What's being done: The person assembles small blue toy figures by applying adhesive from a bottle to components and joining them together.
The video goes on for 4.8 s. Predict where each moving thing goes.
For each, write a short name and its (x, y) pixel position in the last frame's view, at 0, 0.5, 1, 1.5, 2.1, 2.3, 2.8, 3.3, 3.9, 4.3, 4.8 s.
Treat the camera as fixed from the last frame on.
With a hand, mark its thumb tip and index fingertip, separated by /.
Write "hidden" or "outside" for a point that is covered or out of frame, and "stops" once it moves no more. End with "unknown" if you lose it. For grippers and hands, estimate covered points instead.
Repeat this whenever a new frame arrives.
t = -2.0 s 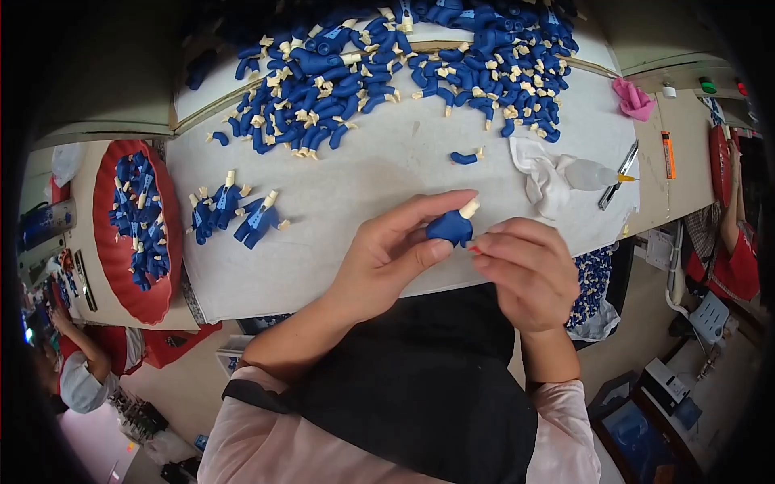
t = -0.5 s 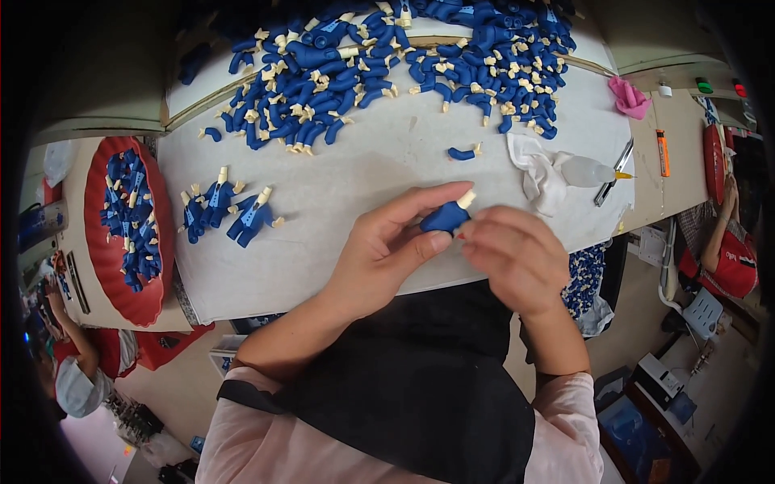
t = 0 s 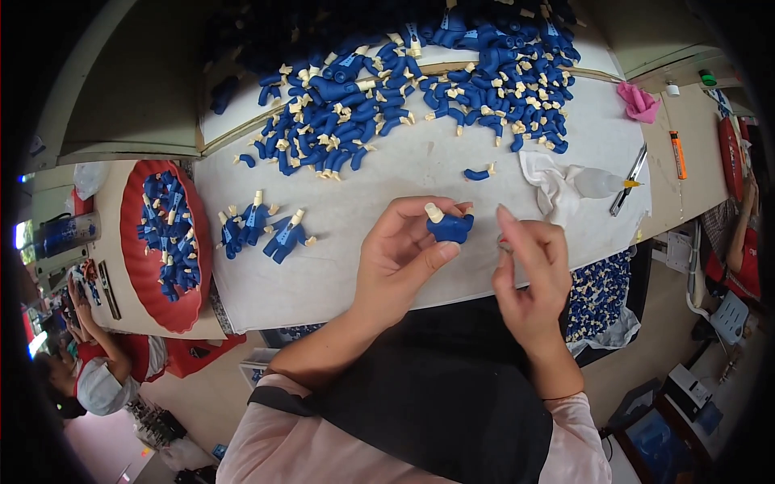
blue toy figure body: (451, 227) (444, 224) (450, 237) (463, 237) (468, 237) (465, 245) (464, 236) (460, 233) (454, 229) (460, 234) (461, 242)
small red sandpaper piece: (501, 242) (517, 251) (472, 231) (485, 243) (477, 250) (484, 236) (491, 240) (489, 233) (516, 240) (496, 240) (502, 220)
left hand: (454, 254)/(449, 207) (450, 250)/(434, 205) (461, 256)/(445, 219) (459, 250)/(453, 227) (456, 249)/(458, 228) (459, 252)/(465, 231) (459, 247)/(463, 224) unknown
right hand: (503, 263)/(496, 216) (510, 263)/(511, 228) (472, 245)/(494, 227) (485, 251)/(505, 238) (473, 256)/(491, 249) (481, 250)/(500, 246) (480, 251)/(502, 247) (482, 246)/(509, 241) (511, 248)/(536, 239) (490, 248)/(510, 234) (499, 253)/(498, 236)

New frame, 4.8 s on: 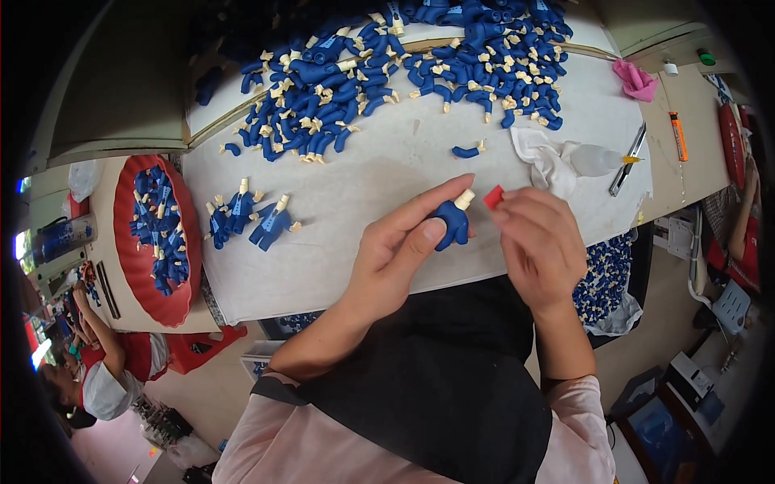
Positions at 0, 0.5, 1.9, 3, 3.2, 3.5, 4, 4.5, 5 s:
blue toy figure body: (452, 221) (452, 216) (454, 210) (442, 215) (447, 232) (456, 228) (453, 212) (447, 224) (442, 243)
small red sandpaper piece: (494, 197) (482, 199) (473, 217) (484, 197) stops
glue bottle with yellow nozzle: (595, 160) (595, 160) (595, 160) (595, 160) (595, 160) (595, 160) (595, 160) (613, 177) (583, 294)
left hand: (443, 227)/(465, 185) (442, 215)/(463, 177) (445, 214)/(460, 171) (417, 212)/(435, 178) (425, 216)/(449, 186) (433, 216)/(454, 199) (437, 203)/(454, 174) (429, 209)/(458, 182) (423, 229)/(456, 203)
right hand: (493, 234)/(491, 215) (492, 225)/(492, 211) (487, 255)/(482, 246) (444, 262)/(482, 183) (438, 255)/(463, 184) (452, 243)/(456, 189) (608, 240)/(673, 224) (607, 183)/(627, 156) (567, 329)/(615, 259)

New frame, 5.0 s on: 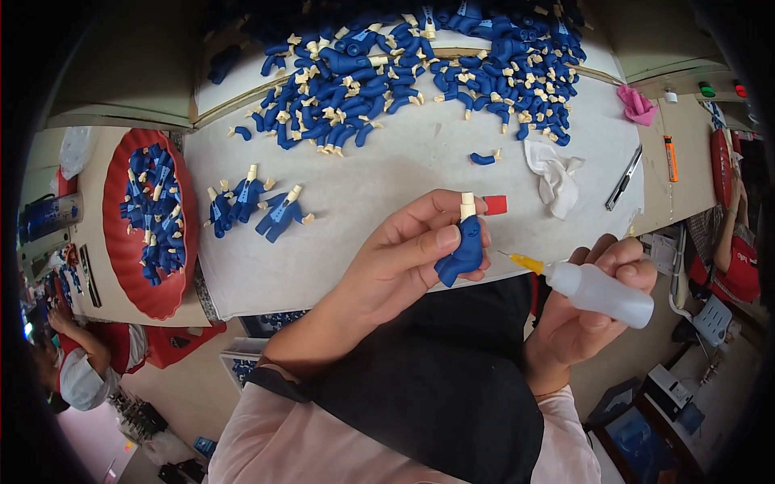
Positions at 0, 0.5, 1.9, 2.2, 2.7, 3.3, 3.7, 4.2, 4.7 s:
glue bottle with yellow nozzle: (599, 293) (554, 313) (543, 310) (542, 309) (537, 309) (544, 311) (541, 307) (546, 302) (587, 230)
left hand: (449, 231)/(478, 208) (451, 233)/(476, 208) (455, 235)/(465, 207) (454, 238)/(468, 209) (455, 232)/(461, 200) (458, 233)/(469, 205) (458, 229)/(468, 205) (460, 232)/(469, 206) (433, 227)/(452, 198)
right hand: (582, 325)/(619, 267) (504, 343)/(576, 299) (493, 326)/(569, 301) (492, 328)/(568, 302) (491, 323)/(564, 301) (493, 331)/(566, 301) (492, 329)/(565, 297) (496, 323)/(565, 295) (567, 230)/(612, 217)

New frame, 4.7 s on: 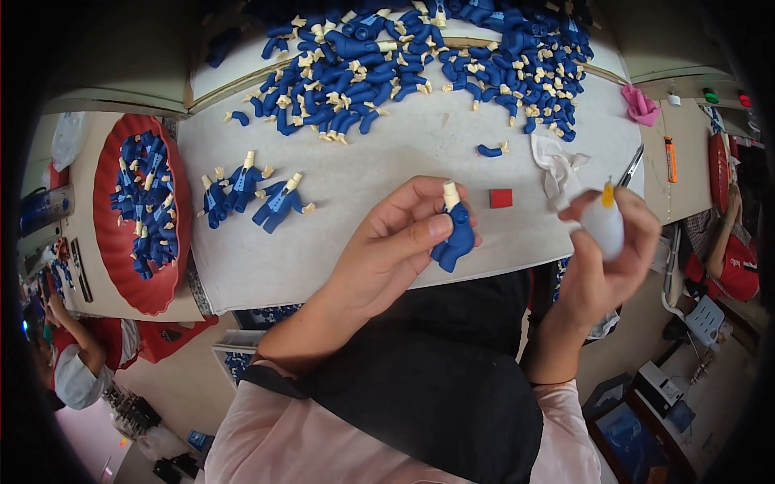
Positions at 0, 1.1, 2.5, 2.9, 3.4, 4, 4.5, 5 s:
blue toy figure body: (455, 234) (488, 229) (483, 226) (481, 228) (479, 218) (481, 216) (481, 212) (485, 219)
glue bottle with yellow nozzle: (602, 226) (576, 256) (557, 265) (550, 255) (535, 238) (530, 234) (526, 231) (592, 255)
blue toy arm: (489, 151) (524, 226) (509, 226) (505, 226) (498, 214) (498, 210) (496, 206) (483, 191)
left hand: (440, 219)/(458, 189) (487, 232)/(486, 199) (486, 239)/(488, 210) (483, 239)/(484, 210) (477, 227)/(475, 199) (479, 221)/(475, 197) (476, 219)/(475, 191) (459, 192)/(486, 183)
right hand: (576, 224)/(619, 213) (526, 240)/(538, 225) (513, 245)/(524, 228) (510, 241)/(520, 229) (504, 235)/(512, 217) (502, 234)/(511, 213) (502, 230)/(511, 213) (553, 240)/(568, 204)

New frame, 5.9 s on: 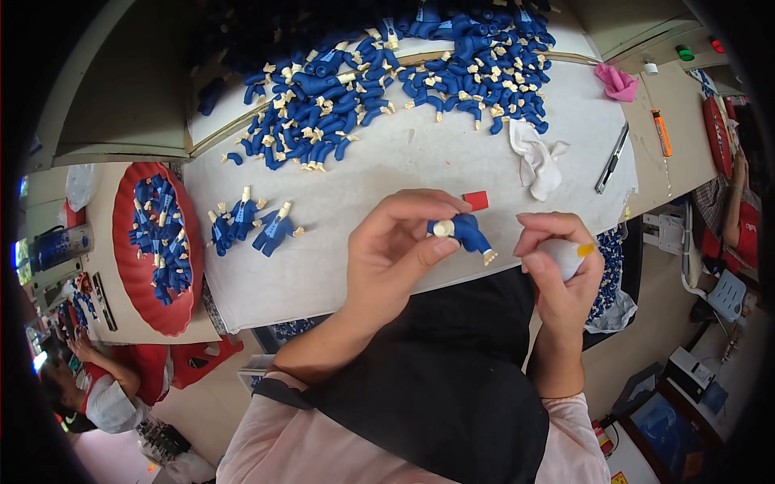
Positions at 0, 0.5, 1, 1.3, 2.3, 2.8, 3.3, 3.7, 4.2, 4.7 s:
blue toy figure body: (454, 230) (468, 242) (456, 230) (400, 227) (279, 216) stops
glue bottle with yellow nozzle: (559, 258) (534, 280) (517, 255) (511, 255) (594, 221) (616, 171) (609, 166) (613, 173) (630, 186) (612, 215)
blue toy arm: (477, 241) (492, 248) (475, 229) (407, 234) hidden hidden hidden hidden hidden hidden
pink cloth: (616, 82) (616, 82) (616, 82) (616, 82) (616, 82) (622, 112) (640, 129) (652, 131) (667, 142) (635, 101)
left hand: (448, 245)/(450, 207) (456, 250)/(461, 225) (457, 239)/(456, 208) (411, 235)/(420, 200) (490, 147)/(500, 116) (616, 114)/(608, 108) (623, 122)/(619, 125) (628, 124)/(626, 133) (650, 125)/(645, 130) (630, 89)/(624, 88)
right hand: (511, 257)/(523, 219) (482, 262)/(497, 235) (480, 245)/(491, 227) (472, 245)/(480, 207) (582, 210)/(591, 188) (622, 162)/(620, 140) (613, 152)/(611, 136) (628, 144)/(615, 138) (646, 159)/(633, 156) (627, 185)/(614, 186)

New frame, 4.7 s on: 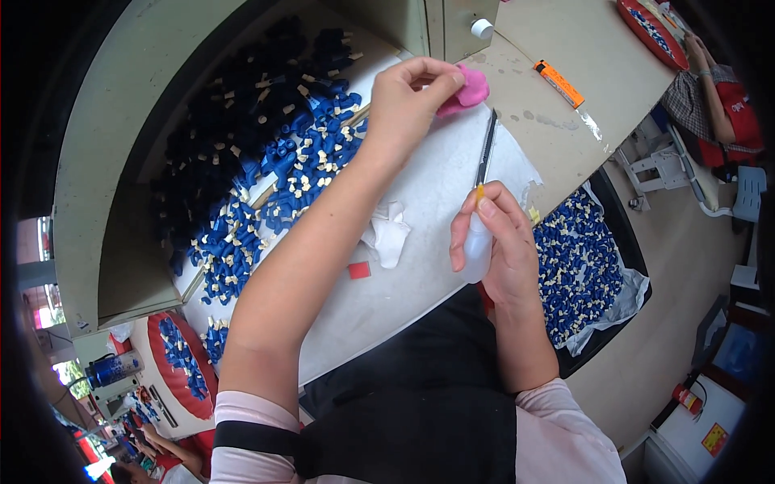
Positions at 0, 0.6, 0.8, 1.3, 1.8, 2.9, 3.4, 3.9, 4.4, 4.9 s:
glue bottle with yellow nozzle: (477, 244) (396, 236) (375, 264) (345, 301) (331, 329) (336, 361) (358, 364) (357, 366) (350, 368) (351, 360)
pink cloth: (466, 88) (486, 123) (496, 124) (506, 112) (420, 103) stops
black and silver utility knife: (487, 148) (487, 148) (487, 148) (487, 148) (507, 151) (396, 305) (422, 313) (434, 304) (424, 315) (417, 313)
left hand: (456, 79)/(457, 79) (402, 245)/(373, 188) (369, 270)/(363, 218) (326, 286)/(352, 254) (320, 301)/(345, 300) (336, 323)/(352, 327) (362, 326)/(375, 333) (359, 325)/(376, 338) (356, 326)/(368, 336) (349, 318)/(370, 336)
right hand: (484, 200)/(468, 211) (436, 183)/(433, 154) (515, 123)/(510, 106) (504, 109)/(499, 92) (515, 174)/(511, 140) (422, 314)/(361, 310) (440, 325)/(383, 320) (445, 319)/(392, 314) (442, 310)/(388, 304) (436, 313)/(380, 310)

